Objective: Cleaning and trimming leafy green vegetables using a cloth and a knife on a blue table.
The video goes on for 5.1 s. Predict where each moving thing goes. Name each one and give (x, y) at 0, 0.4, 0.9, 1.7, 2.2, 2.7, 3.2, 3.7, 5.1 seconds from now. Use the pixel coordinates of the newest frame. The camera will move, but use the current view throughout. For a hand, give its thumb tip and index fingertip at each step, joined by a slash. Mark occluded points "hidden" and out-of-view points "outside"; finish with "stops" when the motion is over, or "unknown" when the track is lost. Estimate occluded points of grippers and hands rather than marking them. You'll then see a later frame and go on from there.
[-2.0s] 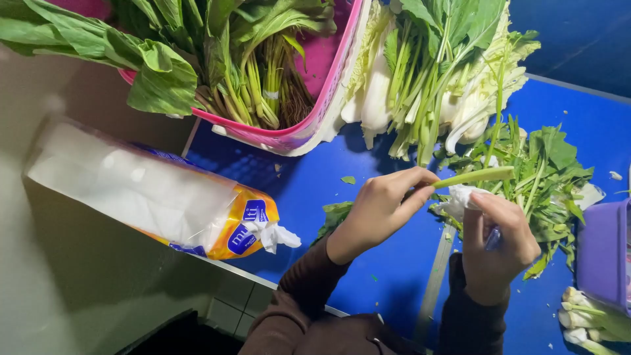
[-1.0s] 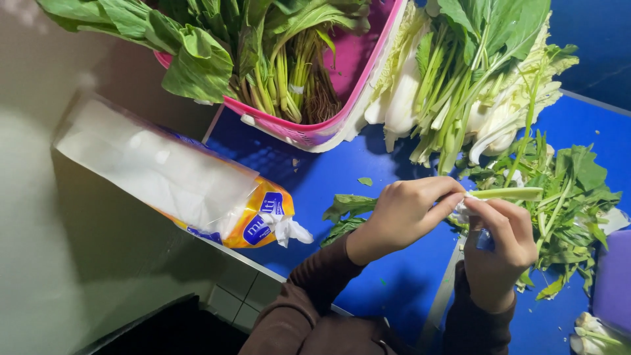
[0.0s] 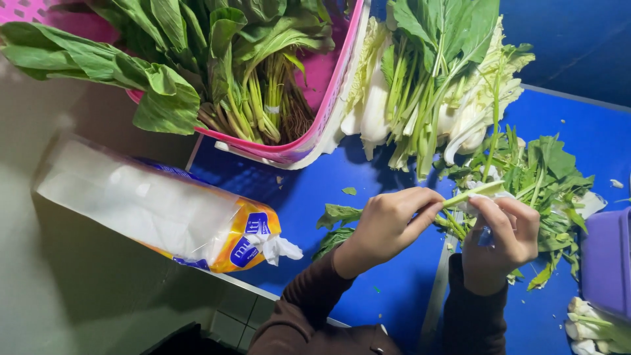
crumpled white tissue: (481, 192) (502, 191) (515, 199) (483, 221) (488, 226) (494, 216) (477, 208) (493, 200) (500, 189)
small blue-handled knife: (485, 237) (502, 235) (508, 244) (536, 246) (568, 254) (551, 247) (494, 241) (493, 232) (472, 233)
left hand: (440, 207)/(441, 206) (437, 204)/(439, 206) (427, 198)/(433, 197) (440, 202)/(443, 192) (438, 197)/(441, 190) (436, 198)/(440, 191) (449, 203)/(449, 198) (450, 206)/(450, 205) (447, 204)/(446, 205)
right hand: (479, 194)/(475, 197) (509, 195)/(496, 193) (510, 198)/(503, 202) (508, 219)/(515, 226) (522, 222)/(545, 240) (521, 223)/(523, 206) (469, 207)/(477, 204) (474, 197)/(483, 198) (478, 203)/(463, 202)

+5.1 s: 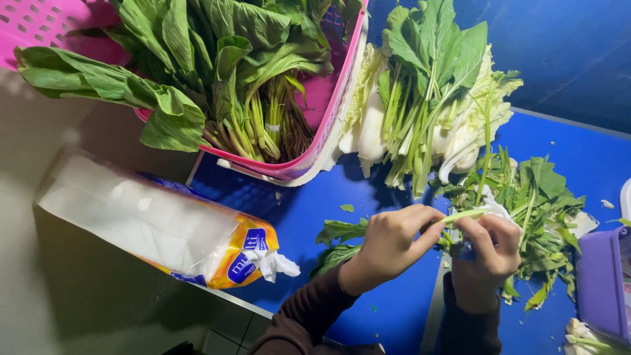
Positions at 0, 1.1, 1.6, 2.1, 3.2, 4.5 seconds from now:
crumpled white tissue: (493, 208) (464, 243) (469, 240) (475, 239) (472, 228) (455, 222)
small blue-handled knife: (467, 251) (509, 243) (509, 243) (518, 245) (495, 245) (467, 256)
right hand: (472, 222)/(458, 220) (481, 220)/(493, 207) (486, 222)/(488, 212) (489, 220)/(499, 218) (476, 214)/(484, 214) (455, 224)/(453, 221)

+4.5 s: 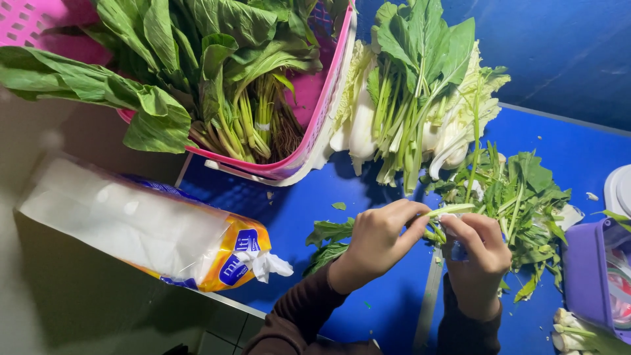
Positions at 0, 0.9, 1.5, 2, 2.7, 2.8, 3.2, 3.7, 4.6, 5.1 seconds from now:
crumpled white tissue: (446, 218) (454, 209) (480, 212) (475, 225) (469, 217) (472, 215) (476, 221) (447, 222) (455, 230) (457, 229)
small blue-handled knife: (458, 251) (460, 252) (486, 246) (507, 257) (486, 251) (488, 251) (501, 244) (461, 246) (485, 239) (488, 238)
left hand: (426, 216)/(429, 213) (432, 219)/(435, 218) (434, 225)/(437, 224) (426, 215)/(429, 214) (431, 226)/(434, 222) (430, 226)/(434, 222) (428, 223)/(431, 220) stops
right hand: (446, 220)/(444, 217) (451, 221)/(446, 220) (473, 212)/(478, 212) (486, 217)/(493, 218) (468, 216)/(470, 216) (470, 214)/(473, 216) (484, 211)/(488, 210) (452, 217)/(447, 216) (466, 214)/(473, 211) (469, 211)/(476, 208)

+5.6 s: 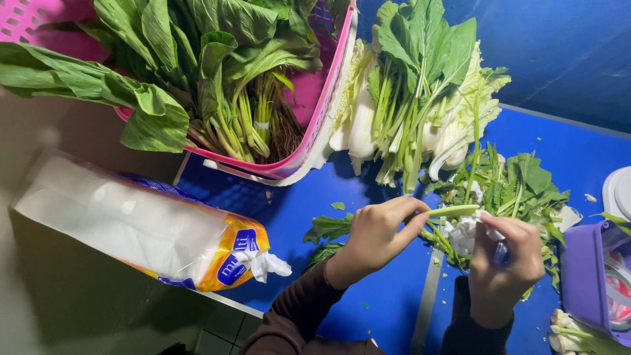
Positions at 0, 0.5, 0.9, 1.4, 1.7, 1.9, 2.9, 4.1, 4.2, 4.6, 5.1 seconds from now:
crumpled white tissue: (464, 233) (458, 229) (457, 230) (457, 229) (457, 229) (457, 229) (471, 230) (450, 211) (448, 209) (478, 221) (445, 229)
small blue-handled knife: (500, 252) (484, 244) (488, 244) (489, 243) (489, 243) (489, 243) (504, 243) (459, 255) (453, 257) (498, 253) (461, 254)
left hand: (426, 214)/(427, 215) (429, 217)/(429, 218) (435, 222)/(430, 220) (434, 220)/(431, 221) (433, 219)/(430, 220) (435, 219)/(431, 220) (432, 220)/(429, 223) (438, 229)/(435, 221) (434, 229)/(437, 219) (440, 239)/(440, 227) (440, 236)/(438, 224)
right hand: (480, 218)/(487, 217) (467, 219)/(474, 214) (468, 217)/(477, 214) (470, 216)/(478, 213) (470, 216)/(477, 213) (471, 216)/(477, 213) (487, 214)/(492, 211) (456, 223)/(445, 222) (451, 222)/(441, 225) (486, 215)/(488, 214) (439, 227)/(444, 223)

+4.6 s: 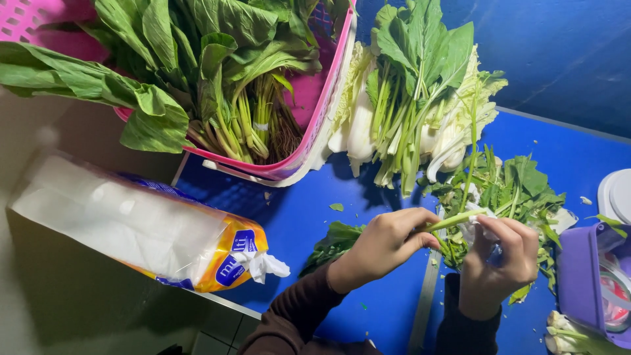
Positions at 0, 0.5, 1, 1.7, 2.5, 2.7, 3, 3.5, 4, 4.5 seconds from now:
leafy green stalk: (442, 224) (440, 219) (439, 218) (431, 212) (449, 216) (452, 220) stops
crumpled white tissue: (475, 222) (442, 230) (451, 211) (466, 228) (438, 234) (440, 241) (438, 249) (451, 243) (451, 243) (441, 251)
small blue-handled knife: (495, 253) (458, 254) (460, 255) (500, 257) (482, 248) (485, 248) (490, 253) (515, 261) (507, 256) (492, 254)
left hand: (438, 240)/(438, 227) (437, 237)/(436, 225) (433, 232)/(435, 223) (428, 223)/(429, 218) (437, 225)/(439, 217) (440, 227)/(439, 223) (445, 231)/(442, 227) (439, 227)/(438, 223) (444, 232)/(441, 229) (441, 228)/(439, 229)
right hand: (483, 216)/(485, 215) (437, 228)/(442, 224) (456, 221)/(444, 222) (475, 222)/(486, 220) (451, 227)/(458, 226) (453, 228)/(456, 227) (456, 232)/(460, 232) (487, 231)/(490, 236) (479, 234)/(485, 236) (465, 228)/(476, 238)

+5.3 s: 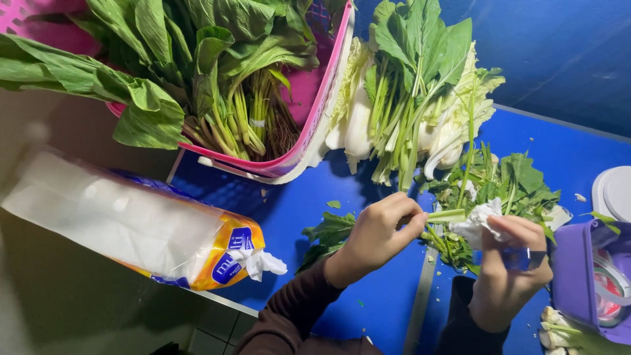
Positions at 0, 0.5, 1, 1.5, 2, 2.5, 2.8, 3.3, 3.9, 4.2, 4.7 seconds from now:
leafy green stalk: (437, 217) (442, 211) (442, 213) (431, 209) (414, 205) (407, 208) (397, 202) (378, 184) (395, 196) (394, 190) (420, 194)
crumpled white tissue: (479, 223) (434, 215) (436, 224) (450, 247) (449, 243) (440, 221) (429, 204) (437, 210) (417, 215) (415, 238) (438, 239)
small blue-handled knife: (516, 258) (451, 259) (460, 247) (513, 230) (507, 237) (494, 237) (462, 233) (505, 236) (456, 236) (465, 243) (493, 246)
left hand: (424, 215)/(418, 224) (422, 212)/(418, 217) (427, 219)/(420, 221) (419, 210)/(413, 216) (437, 231)/(412, 199) (424, 219)/(411, 208) (413, 209)/(399, 203) (391, 190)/(376, 195) (410, 204)/(390, 205) (405, 199)/(388, 199) (416, 205)/(413, 205)
right hand: (485, 222)/(491, 220) (446, 226)/(432, 219) (439, 224)/(443, 216) (487, 221)/(484, 212) (486, 218)/(472, 215) (471, 218)/(487, 196) (434, 224)/(441, 200) (483, 218)/(481, 227) (423, 226)/(433, 206) (428, 235)/(430, 241) (459, 225)/(466, 223)

